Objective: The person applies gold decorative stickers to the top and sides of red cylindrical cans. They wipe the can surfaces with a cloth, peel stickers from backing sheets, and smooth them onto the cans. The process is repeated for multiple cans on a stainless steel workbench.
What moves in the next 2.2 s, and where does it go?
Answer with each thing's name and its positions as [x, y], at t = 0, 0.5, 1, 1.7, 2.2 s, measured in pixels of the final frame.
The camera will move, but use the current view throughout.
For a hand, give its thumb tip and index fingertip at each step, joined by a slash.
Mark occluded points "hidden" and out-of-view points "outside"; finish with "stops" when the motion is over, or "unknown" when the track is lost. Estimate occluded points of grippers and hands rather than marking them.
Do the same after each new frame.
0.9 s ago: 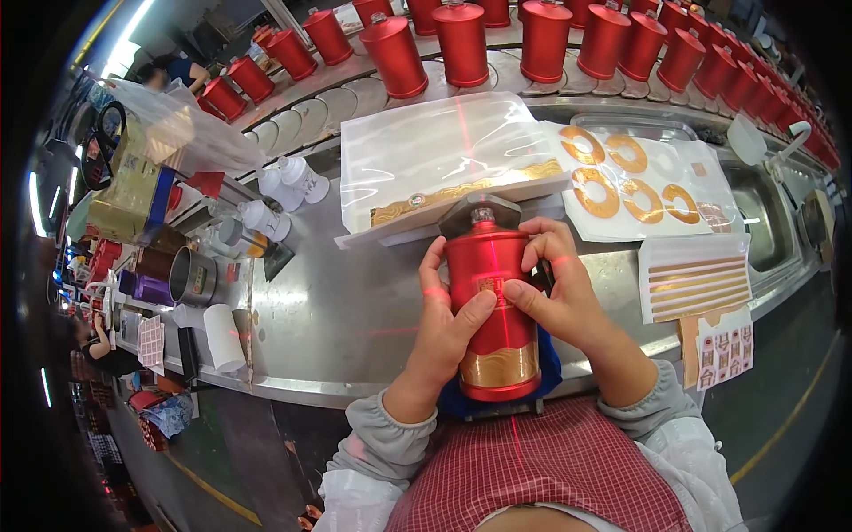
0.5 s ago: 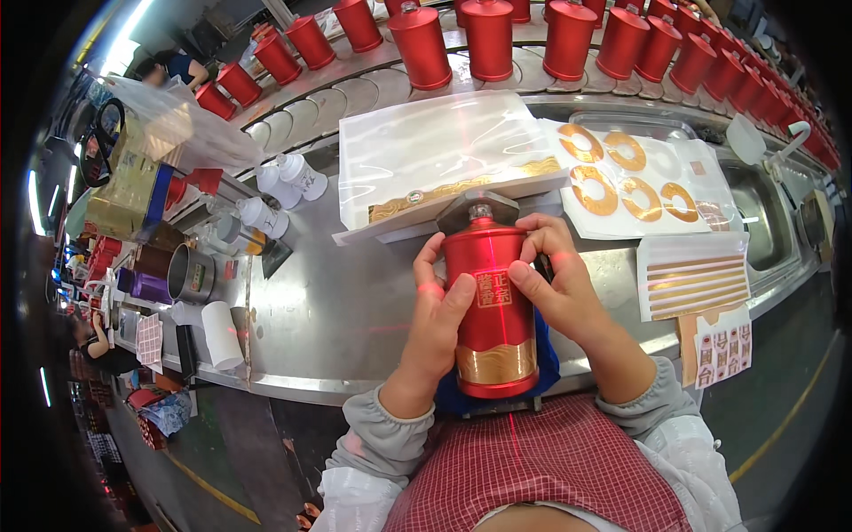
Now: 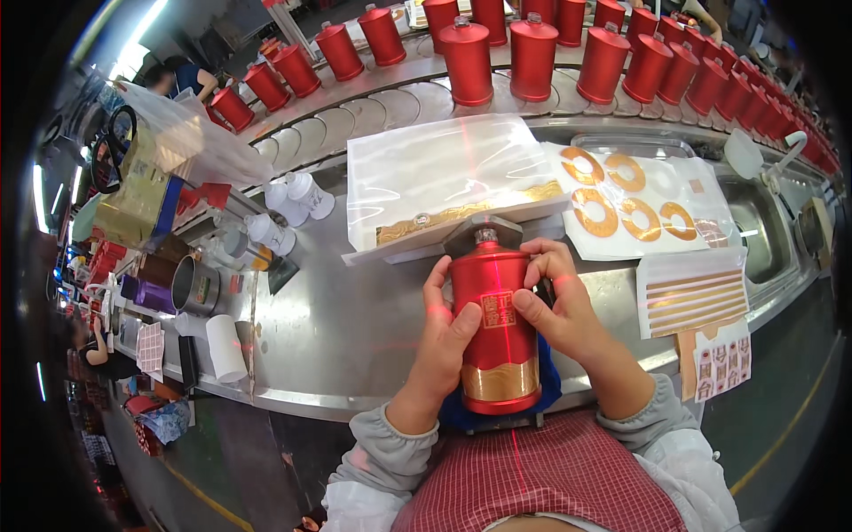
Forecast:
dark green scraper card: [545, 291] [541, 292] [500, 284] [549, 258] [474, 313]
left hand: [479, 303]/[447, 258] [482, 301]/[449, 256] [493, 312]/[446, 258] [474, 365]/[465, 285] [432, 351]/[415, 288]
right hand: [509, 302]/[530, 284] [506, 305]/[530, 284] [513, 274]/[510, 249] [551, 270]/[559, 254] [484, 307]/[482, 289]

